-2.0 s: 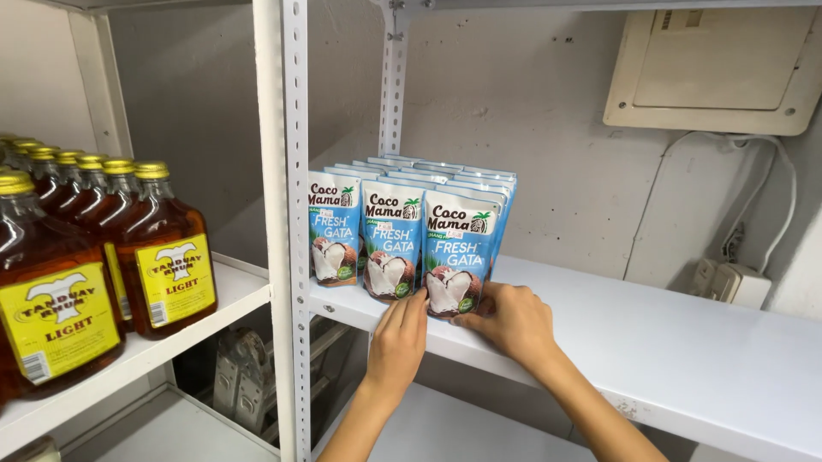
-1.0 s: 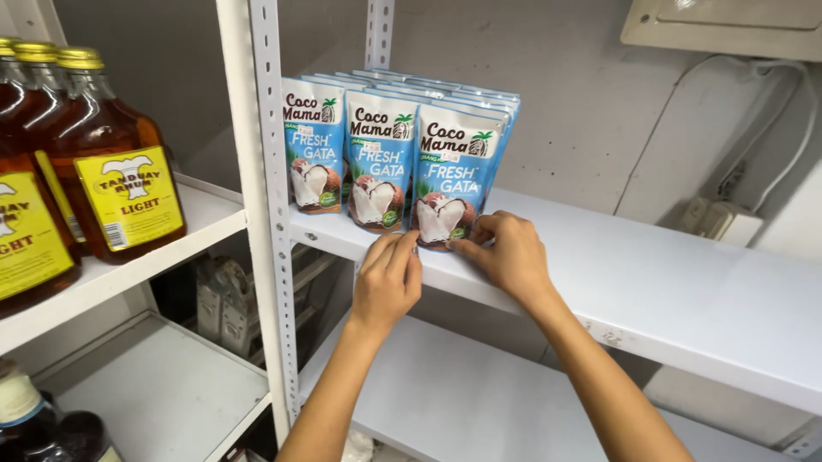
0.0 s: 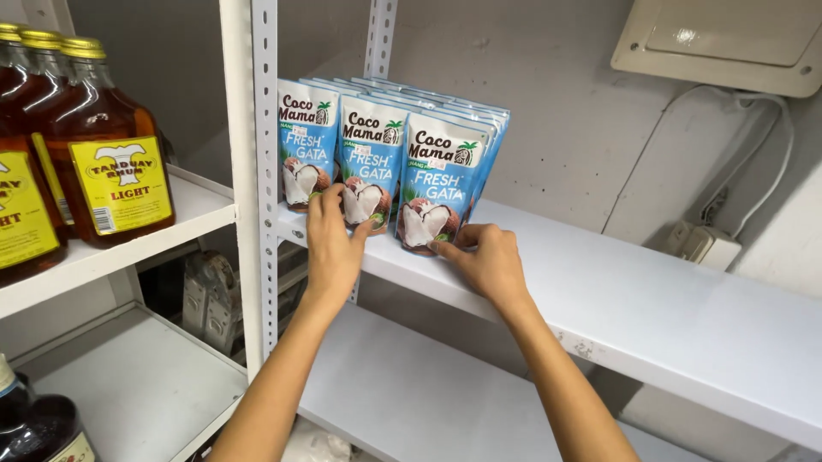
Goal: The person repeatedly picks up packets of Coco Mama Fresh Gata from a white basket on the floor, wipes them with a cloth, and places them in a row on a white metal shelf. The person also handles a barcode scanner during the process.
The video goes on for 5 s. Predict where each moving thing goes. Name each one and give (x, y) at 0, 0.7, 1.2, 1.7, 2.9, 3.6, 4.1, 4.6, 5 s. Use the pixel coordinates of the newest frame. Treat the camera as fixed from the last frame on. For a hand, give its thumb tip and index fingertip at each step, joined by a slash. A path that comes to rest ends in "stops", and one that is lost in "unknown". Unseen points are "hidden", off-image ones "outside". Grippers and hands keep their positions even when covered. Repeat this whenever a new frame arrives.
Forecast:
left hand: (369, 222)/(338, 183) (369, 222)/(332, 185) (372, 223)/(298, 180) (375, 223)/(305, 181) outside outside outside outside outside
right hand: (436, 245)/(456, 244) (438, 245)/(455, 243) (438, 243)/(457, 244) (440, 244)/(457, 244) outside outside outside outside outside

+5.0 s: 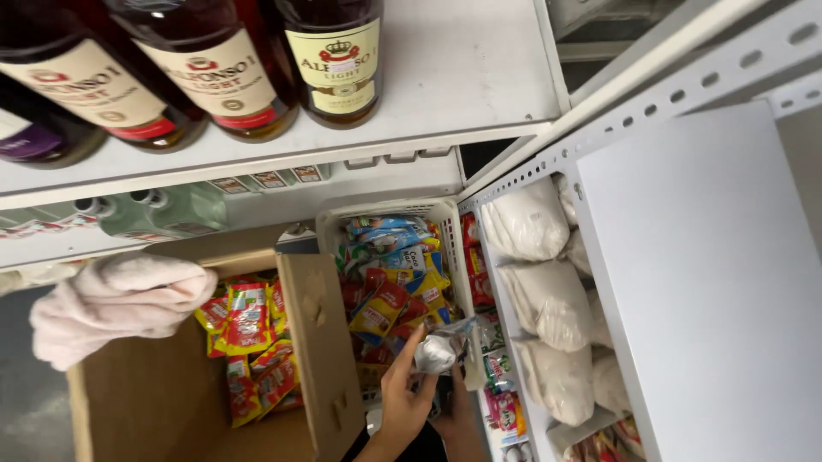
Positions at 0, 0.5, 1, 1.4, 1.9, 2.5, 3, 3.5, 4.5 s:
blue Coco Mama Fresh Gata pouch: (447, 348) (446, 445) (494, 454) outside outside outside outside (382, 457) (441, 389)
black, white and purple patterned cloth: (439, 391) outside outside outside outside outside outside outside outside
left hand: (437, 372)/(417, 328) (418, 458)/(391, 404) outside/(425, 460) outside outside outside outside (363, 450)/(416, 447) (374, 385)/(421, 397)
right hand: (456, 359)/(429, 354) (499, 440)/(474, 416) outside/(555, 454) outside outside outside outside outside outside

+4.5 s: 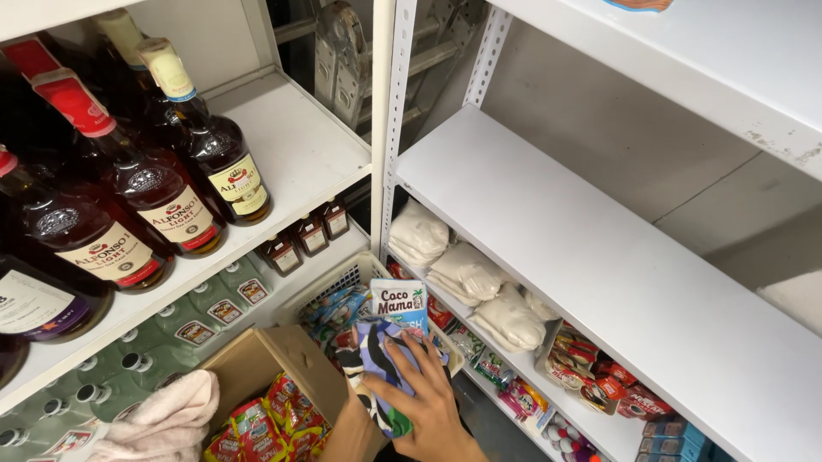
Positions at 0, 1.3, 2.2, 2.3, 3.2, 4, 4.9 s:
blue Coco Mama Fresh Gata pouch: (399, 329) (420, 321) (376, 367) (368, 338) (350, 344) (398, 329) (580, 272)
black, white and purple patterned cloth: (385, 376) (451, 381) (352, 354) (339, 380) (391, 367) hidden hidden
left hand: (357, 346)/(390, 339) (419, 333)/(409, 306) (347, 329)/(377, 324) (345, 328)/(375, 318) (332, 316)/(364, 310) (387, 299)/(394, 301) (567, 238)/(557, 209)
right hand: (389, 415)/(368, 379) (480, 361)/(447, 346) (367, 371)/(354, 340) (349, 400)/(338, 366) (387, 382)/(394, 335) (430, 363)/(429, 341) (575, 352)/(574, 290)

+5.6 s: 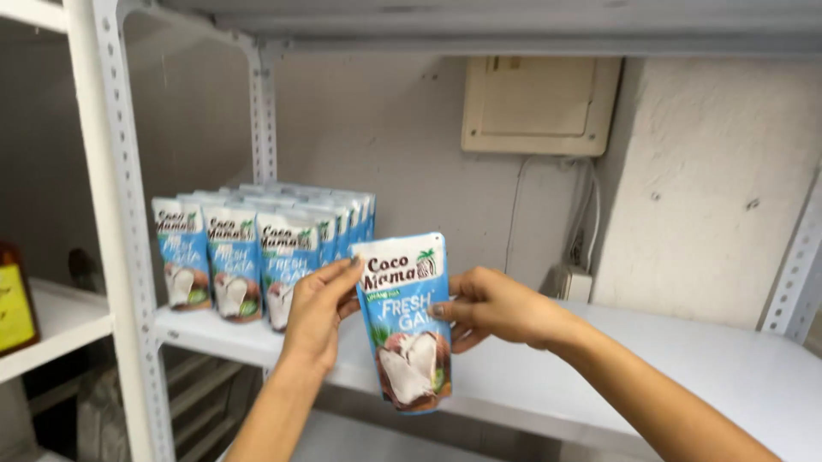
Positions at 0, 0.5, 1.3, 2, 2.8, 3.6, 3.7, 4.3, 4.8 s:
blue Coco Mama Fresh Gata pouch: (407, 323) (418, 231) (414, 229) (417, 229) (416, 230) (407, 212) (407, 212) hidden hidden
left hand: (355, 264)/(367, 263) (391, 208)/(381, 175) (409, 286)/(410, 268) (414, 289)/(404, 260) (408, 289)/(404, 264) (401, 324)/(406, 302) (377, 347)/(383, 316) outside outside
right hand: (435, 307)/(430, 317) (432, 223)/(430, 230) (424, 256)/(420, 246) (420, 268)/(420, 257) (418, 271)/(421, 261) (435, 357)/(425, 311) (415, 385)/(405, 336) outside outside

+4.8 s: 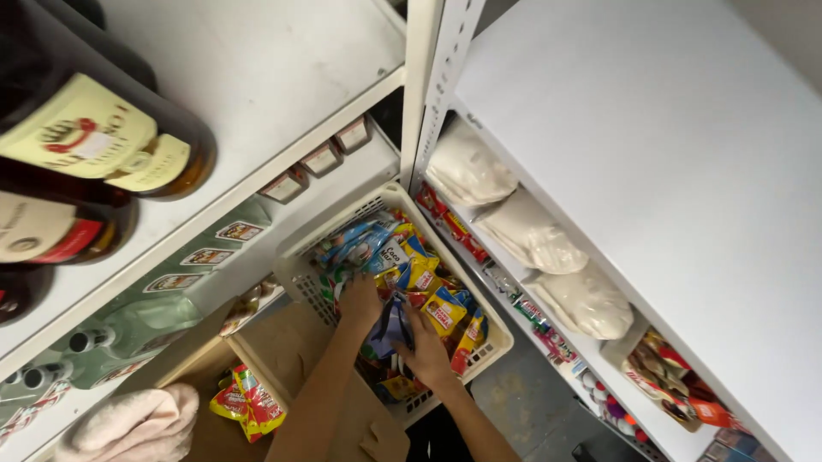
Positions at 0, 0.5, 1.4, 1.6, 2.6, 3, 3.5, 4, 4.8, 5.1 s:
blue Coco Mama Fresh Gata pouch: (380, 259) (381, 249) (378, 251) (375, 252) (525, 460) outside outside outside outside outside
black, white and purple patterned cloth: (389, 330) (408, 321) (428, 300) (425, 311) outside outside outside outside outside outside
left hand: (372, 299)/(368, 286) (377, 261)/(363, 248) (380, 265)/(364, 250) (380, 268)/(363, 261) (529, 460)/(518, 422) outside outside outside outside outside
right hand: (395, 343)/(402, 305) (421, 331)/(432, 301) (404, 326)/(416, 296) (419, 343)/(418, 310) outside/(589, 454) outside outside outside outside outside

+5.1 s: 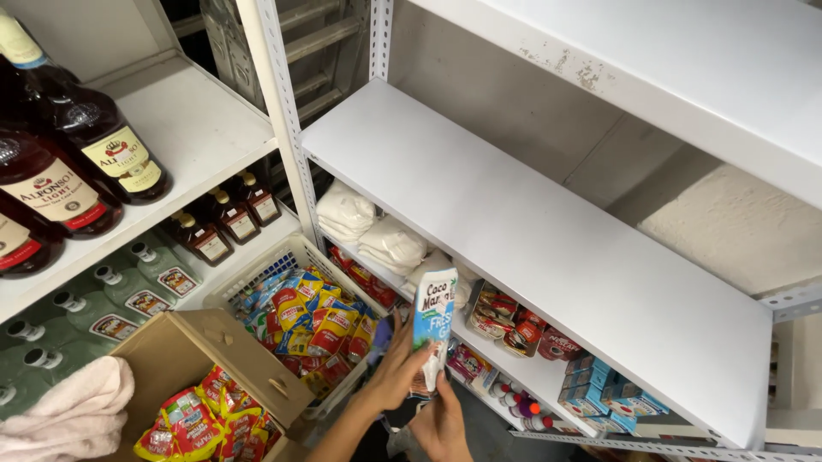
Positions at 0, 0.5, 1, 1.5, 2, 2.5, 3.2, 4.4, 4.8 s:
blue Coco Mama Fresh Gata pouch: (432, 329) (431, 321) (407, 364) (386, 355) (289, 351) (284, 358) (363, 321) (424, 339) (434, 328)
black, white and purple patterned cloth: (396, 366) (465, 362) (452, 337) (374, 362) (336, 403) (322, 331) (314, 341) stops
left hand: (426, 342)/(427, 312) (418, 323)/(395, 281) (382, 322)/(420, 318) (359, 333)/(393, 324) (263, 343)/(288, 324) (236, 339)/(278, 320) (360, 309)/(319, 287) (440, 390)/(421, 327) (425, 375)/(427, 326)
right hand: (449, 375)/(421, 357) (443, 377)/(471, 354) (442, 369)/(453, 345) (384, 385)/(366, 362) (363, 424)/(344, 409) (324, 359)/(314, 328) (397, 366)/(396, 350) (456, 398)/(457, 382) (468, 349)/(463, 330)

